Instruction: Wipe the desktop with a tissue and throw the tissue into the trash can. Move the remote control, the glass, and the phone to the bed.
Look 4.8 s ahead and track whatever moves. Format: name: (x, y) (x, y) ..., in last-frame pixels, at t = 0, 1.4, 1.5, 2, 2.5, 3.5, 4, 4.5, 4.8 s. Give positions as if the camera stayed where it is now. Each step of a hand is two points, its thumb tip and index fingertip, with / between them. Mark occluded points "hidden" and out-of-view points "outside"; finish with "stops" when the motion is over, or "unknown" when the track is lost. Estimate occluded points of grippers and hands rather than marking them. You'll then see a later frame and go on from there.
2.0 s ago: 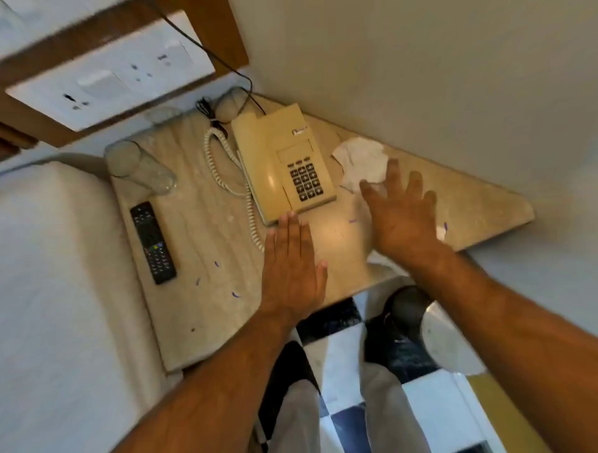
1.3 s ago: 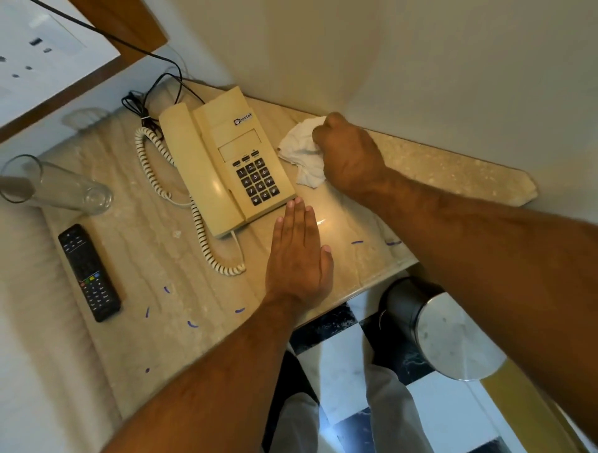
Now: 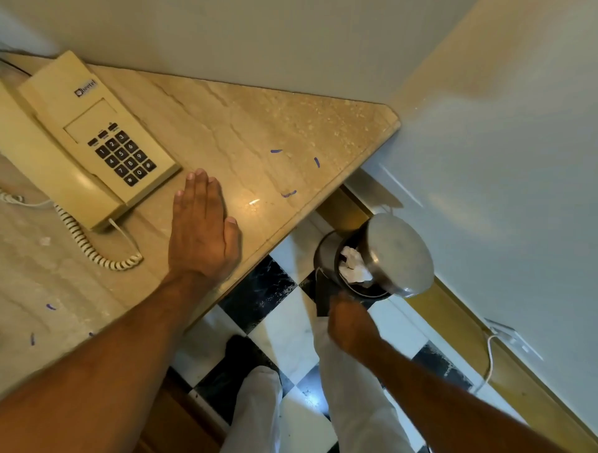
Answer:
beige corded telephone: (79, 142) (79, 142) (79, 142) (79, 142) (79, 142) (79, 142) outside outside outside
left hand: (228, 220)/(208, 180) outside outside outside outside outside outside outside outside
right hand: (335, 312)/(331, 299) (15, 277)/(12, 226) (15, 277)/(12, 226) (17, 275)/(10, 226) (12, 275)/(15, 225) (40, 75)/(99, 82) outside outside outside

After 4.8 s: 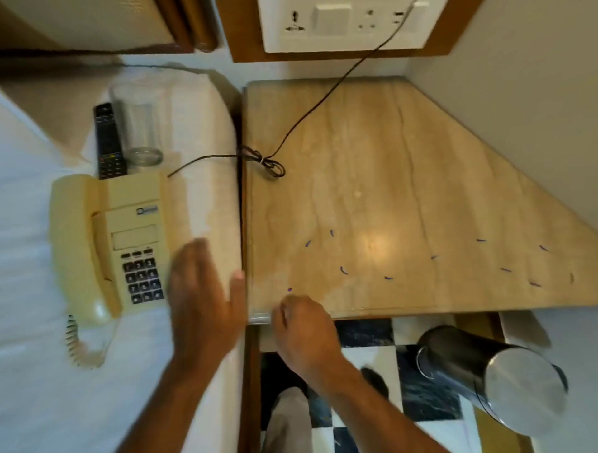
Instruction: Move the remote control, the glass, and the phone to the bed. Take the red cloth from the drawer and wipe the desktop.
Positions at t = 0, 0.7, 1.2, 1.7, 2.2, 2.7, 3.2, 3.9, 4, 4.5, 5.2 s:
red cloth: hidden hidden (357, 339) (386, 299) (412, 240) (412, 240) (424, 253) (524, 279) (560, 252) (555, 247) (429, 289)
wooden drawer: hidden (360, 328) (369, 367) (369, 367) (365, 364) (358, 322) hidden hidden hidden hidden hidden
left hand: (232, 272)/(197, 244) (305, 275)/(285, 244) (301, 275)/(284, 241) (304, 274)/(285, 242) (302, 278)/(287, 242) (301, 281)/(286, 245) (311, 284)/(291, 248) (386, 277)/(373, 238) (386, 275)/(374, 236) (386, 275)/(375, 237) (311, 285)/(293, 245)
right hand: (270, 302)/(277, 323) (359, 361)/(362, 344) (363, 379)/(355, 359) (417, 294)/(411, 267) (380, 391)/(371, 318) (380, 317)/(369, 293) (399, 271)/(397, 245) (504, 289)/(495, 259) (532, 261)/(530, 233) (511, 260)/(518, 234) (401, 305)/(403, 275)

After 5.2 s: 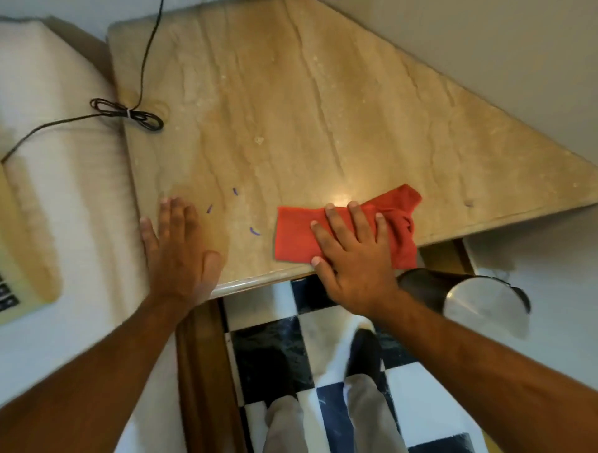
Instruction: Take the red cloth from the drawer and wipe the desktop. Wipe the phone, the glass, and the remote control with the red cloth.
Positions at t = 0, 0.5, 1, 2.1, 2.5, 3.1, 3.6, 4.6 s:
beige corded telephone: (14, 252) (14, 252) (14, 252) (14, 252) (14, 252) (14, 252) (14, 252) (87, 235)
red cloth: (348, 233) (290, 137) (253, 134) (235, 231) (222, 214) (215, 185) (244, 221) (252, 226)
left hand: (215, 254)/(191, 214) (202, 259)/(181, 215) (203, 263)/(182, 215) (257, 244)/(258, 211) (247, 237)/(245, 204) (245, 204)/(244, 172) (264, 237)/(258, 192) (26, 251)/(40, 229)
right hand: (321, 256)/(322, 222) (266, 176)/(268, 144) (229, 158)/(232, 130) (326, 124)/(338, 93) (327, 122)/(338, 92) (324, 121)/(338, 92) (323, 125)/(339, 102) (205, 257)/(206, 226)

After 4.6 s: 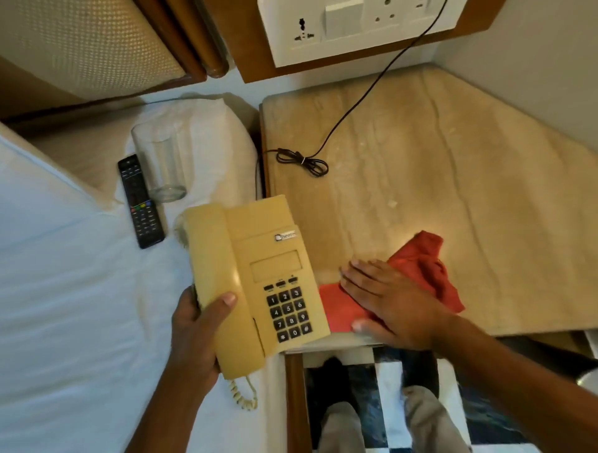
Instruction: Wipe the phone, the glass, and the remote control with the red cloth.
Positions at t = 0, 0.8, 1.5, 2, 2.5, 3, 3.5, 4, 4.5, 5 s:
black remote control: (141, 202) (141, 202) (141, 202) (141, 202) (141, 202) (141, 202) (141, 202) (141, 202) (141, 202) (276, 224)
clear drinking glass: (161, 162) (161, 162) (161, 162) (161, 162) (163, 160) (280, 204) (326, 204) (329, 134) stops
beige corded telephone: (254, 282) (468, 184) stops
red cloth: (397, 291) (582, 197) (514, 248) (509, 243) (364, 260) (314, 190) (352, 255) (401, 301) (372, 273) (319, 244)
left hand: (232, 300)/(222, 274) (458, 187)/(418, 178) (436, 193)/(401, 178) (434, 189)/(397, 196) (194, 166)/(139, 156) (282, 210)/(289, 220) (333, 215)/(322, 199) (347, 160)/(319, 128) (227, 186)/(190, 169) (267, 239)/(285, 243)
right hand: (350, 315)/(341, 280) (570, 162)/(557, 158) (505, 289)/(491, 245) (522, 268)/(515, 235) (356, 234)/(367, 197) (311, 166)/(315, 132) (357, 233)/(357, 203) (398, 291)/(406, 260) (366, 253)/(369, 224) (323, 222)/(327, 194)

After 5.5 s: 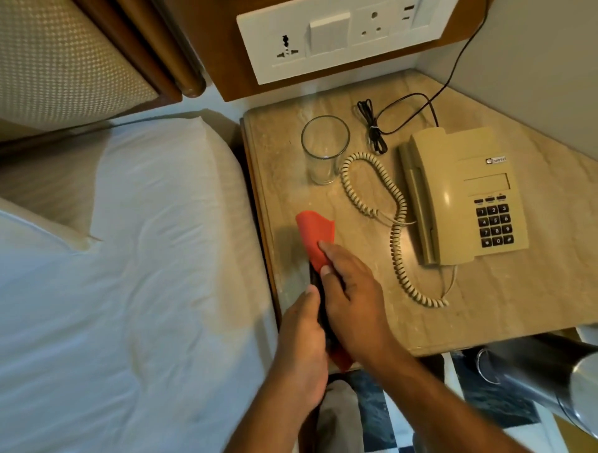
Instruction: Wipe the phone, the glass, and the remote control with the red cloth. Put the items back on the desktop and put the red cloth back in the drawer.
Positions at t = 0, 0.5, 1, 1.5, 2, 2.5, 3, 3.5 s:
black remote control: (319, 294) (297, 233) (300, 241) stops
beige corded telephone: (463, 196) (463, 196) (463, 196) (463, 196) (463, 196) (463, 196) (463, 196) (456, 180)
red cloth: (324, 276) (422, 352) (477, 393) (492, 430) (427, 419) (402, 380) hidden hidden
wooden drawer: hidden hidden (428, 358) (429, 380) (433, 404) (435, 404) (435, 362) hidden
left hand: (307, 284)/(335, 283) (322, 260)/(280, 243) (375, 310)/(352, 276) stops
right hand: (324, 278)/(316, 248) (415, 392)/(384, 369) (418, 378)/(405, 352) (421, 405)/(408, 380) outside/(397, 419) (440, 447)/(415, 358) (406, 363)/(418, 324) (420, 251)/(489, 195)

